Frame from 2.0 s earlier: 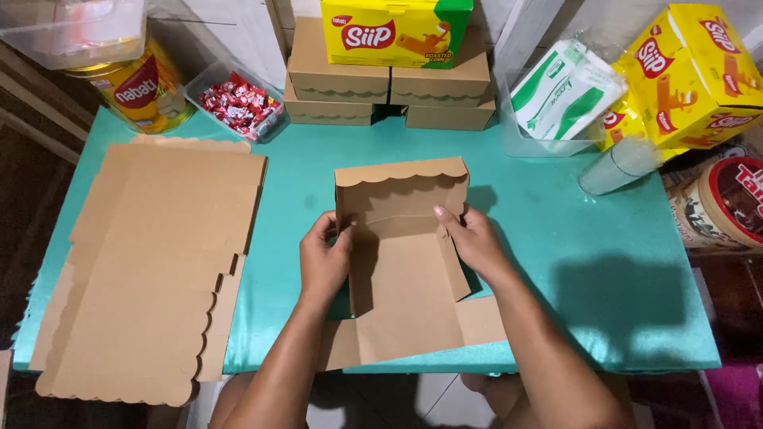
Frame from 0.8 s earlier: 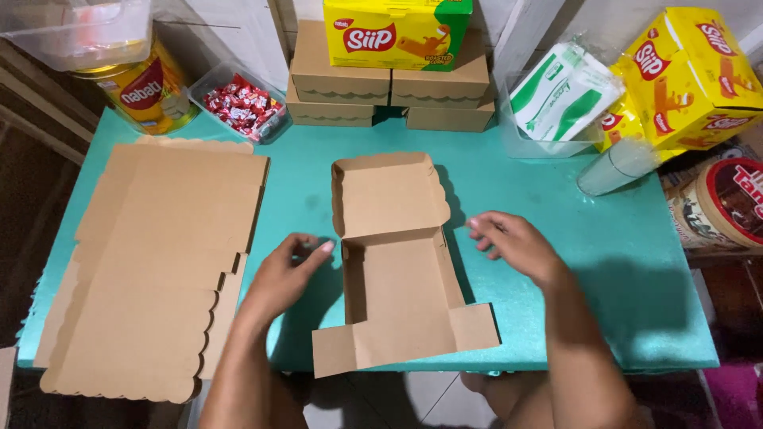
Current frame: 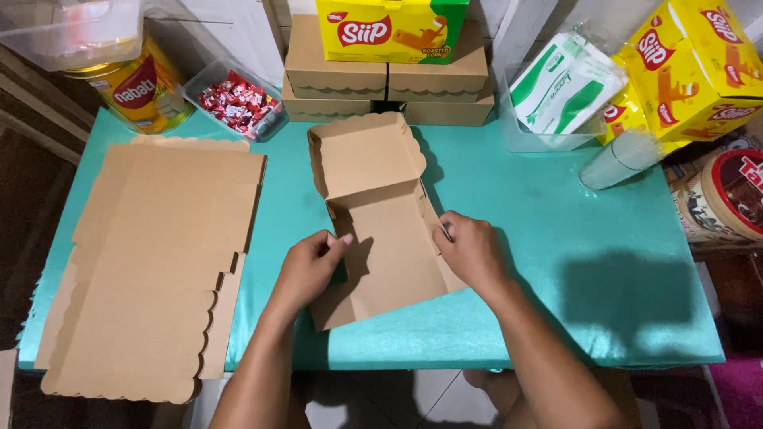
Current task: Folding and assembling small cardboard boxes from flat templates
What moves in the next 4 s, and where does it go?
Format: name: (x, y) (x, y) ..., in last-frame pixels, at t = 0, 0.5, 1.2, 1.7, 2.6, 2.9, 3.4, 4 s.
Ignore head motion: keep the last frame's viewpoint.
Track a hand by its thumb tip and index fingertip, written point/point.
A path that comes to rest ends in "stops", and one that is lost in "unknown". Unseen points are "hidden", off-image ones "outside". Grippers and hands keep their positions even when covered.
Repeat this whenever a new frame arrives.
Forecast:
scalloped brown cardboard box: (381, 220) (377, 212) (371, 201) (373, 195) (379, 195) (371, 197) (364, 181) (369, 175)
left hand: (349, 244)/(336, 264) (308, 252)/(310, 267) (341, 284)/(312, 273) (390, 278)/(338, 228) (374, 275)/(328, 223) (372, 310)/(320, 228) (361, 257)/(306, 205) (342, 229)/(306, 203)
right hand: (439, 229)/(446, 237) (482, 236)/(483, 237) (453, 250)/(455, 248) (446, 252)/(458, 240) (446, 267)/(458, 259) (454, 282)/(459, 259) (444, 232)/(453, 237) (444, 204)/(447, 212)

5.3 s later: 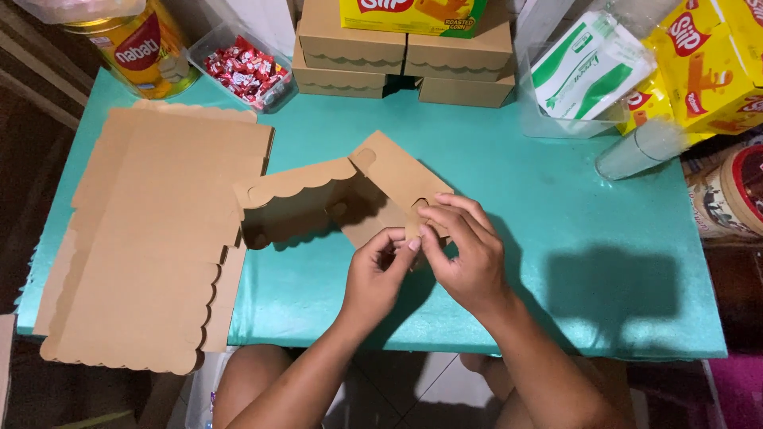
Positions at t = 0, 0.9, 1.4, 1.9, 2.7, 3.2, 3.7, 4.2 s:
scalloped brown cardboard box: (364, 200) (372, 183) (390, 172) (398, 171) (405, 190) (395, 221) stops
left hand: (415, 244)/(422, 244) (420, 254)/(432, 242) (450, 292)/(450, 250) (443, 272)/(441, 256) (440, 267)/(450, 269) (444, 276)/(450, 285) (430, 256)/(435, 265) (423, 252)/(426, 262)
right hand: (423, 222)/(419, 210) (432, 225)/(430, 220) (433, 277)/(414, 257) (438, 230)/(448, 201) (449, 211)/(450, 209) (458, 248)/(459, 235) (456, 247)/(455, 251) (453, 246)/(447, 252)

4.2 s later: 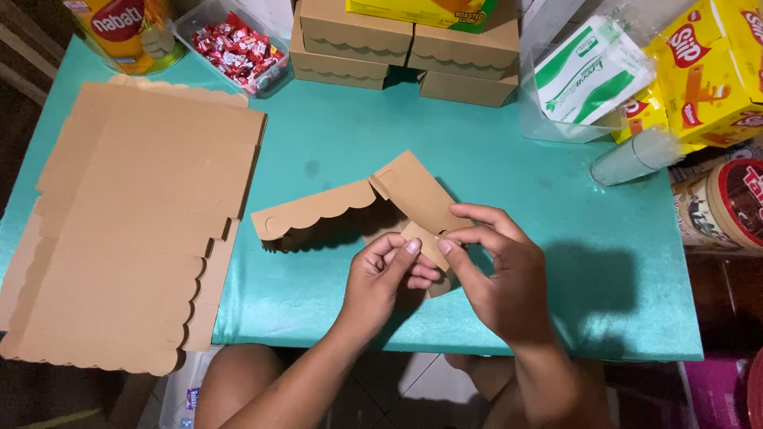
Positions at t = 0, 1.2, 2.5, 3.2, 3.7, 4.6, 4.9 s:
left hand: (413, 243)/(415, 253) (409, 237)/(418, 252) (405, 236)/(415, 248) (448, 276)/(449, 279) (418, 250)/(424, 259) (413, 245)/(419, 254) (417, 253)/(415, 264)
right hand: (448, 241)/(442, 247) (444, 232)/(441, 240) (442, 248)/(443, 248) (444, 237)/(443, 239) (441, 244)/(442, 246) (431, 257)/(430, 254) (421, 265)/(431, 242)

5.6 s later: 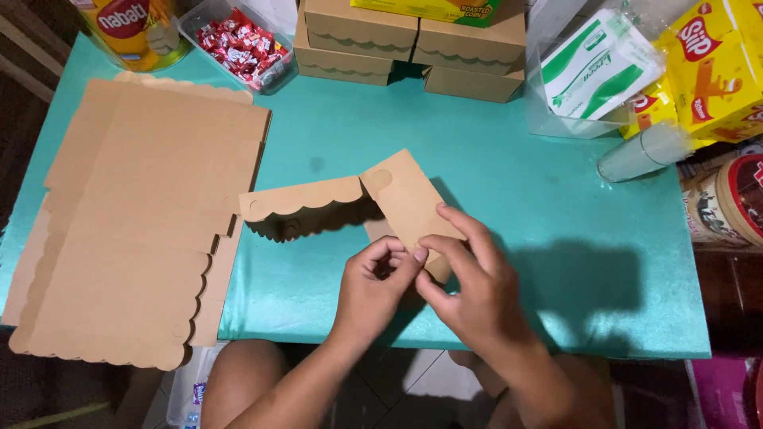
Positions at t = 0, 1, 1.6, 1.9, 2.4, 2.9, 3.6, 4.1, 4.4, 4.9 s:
scalloped brown cardboard box: (376, 206) (372, 205) (409, 150) (411, 159) (408, 157) (410, 160) (425, 157) (453, 158) stops
left hand: (423, 255)/(417, 266) (408, 245)/(414, 266) (346, 223)/(346, 204) (393, 256)/(367, 223) (381, 225)/(356, 224) (366, 238)/(365, 249) (376, 230)/(381, 237) (386, 233)/(389, 241) (384, 232)/(388, 240) (391, 235)/(391, 242)
right hand: (423, 260)/(424, 245) (415, 261)/(422, 229) (481, 190)/(483, 176) (463, 203)/(472, 184) (416, 253)/(422, 236) (393, 259)/(399, 252) (418, 241)/(410, 241) (408, 244)/(408, 243) stops

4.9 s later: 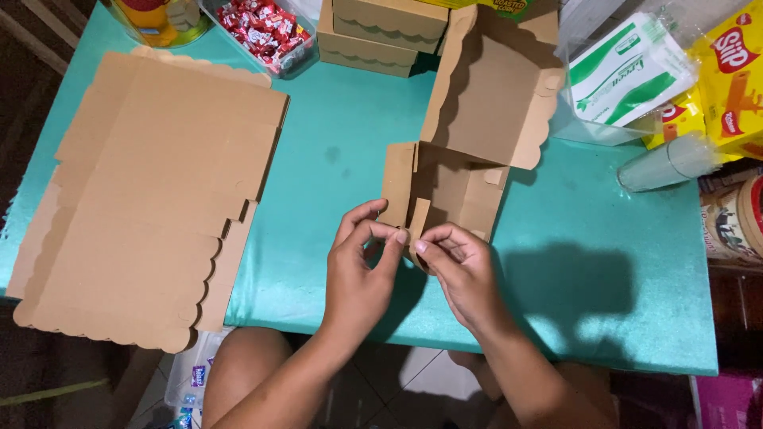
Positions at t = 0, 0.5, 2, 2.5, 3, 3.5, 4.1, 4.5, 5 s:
scalloped brown cardboard box: (465, 155) (483, 167) (484, 207) (485, 208) (441, 182) (415, 171) (410, 191) (404, 189) (417, 174)
left hand: (401, 234)/(401, 241) (413, 243)/(413, 247) (444, 262)/(436, 232) (443, 259)/(428, 225) (393, 226)/(376, 206) (361, 230)/(332, 185) (337, 158)/(322, 160) (366, 91)/(353, 84) (338, 138)/(357, 92)
right hand: (416, 246)/(417, 242) (416, 252)/(414, 240) (435, 252)/(431, 260) (438, 245)/(433, 254) (451, 228)/(441, 205) (465, 241)/(488, 248) (492, 156)/(492, 156) (453, 104)/(457, 92) (484, 144)/(477, 98)

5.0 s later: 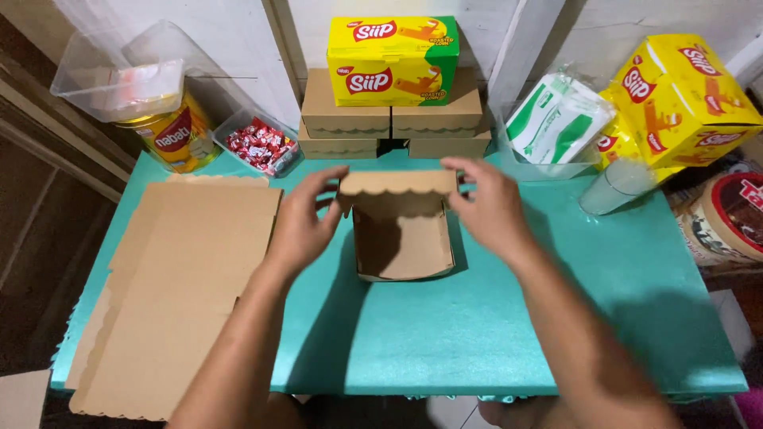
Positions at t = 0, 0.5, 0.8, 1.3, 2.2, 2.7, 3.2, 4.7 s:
scalloped brown cardboard box: (402, 224) (409, 249) (409, 249) (415, 241) (404, 236) (403, 237) (399, 237) (407, 223)
left hand: (335, 203)/(346, 167) (354, 277)/(366, 248) (374, 298)/(369, 252) (377, 276)/(362, 235) (407, 278)/(395, 241) (403, 276)/(390, 240) (373, 264)/(351, 238) (363, 263)/(354, 239)
right hand: (456, 193)/(444, 158) (465, 268)/(450, 235) (446, 291)/(446, 240) (450, 271)/(474, 229) (424, 265)/(430, 232) (418, 268)/(429, 235) (435, 253)/(448, 233) (441, 258)/(456, 228)

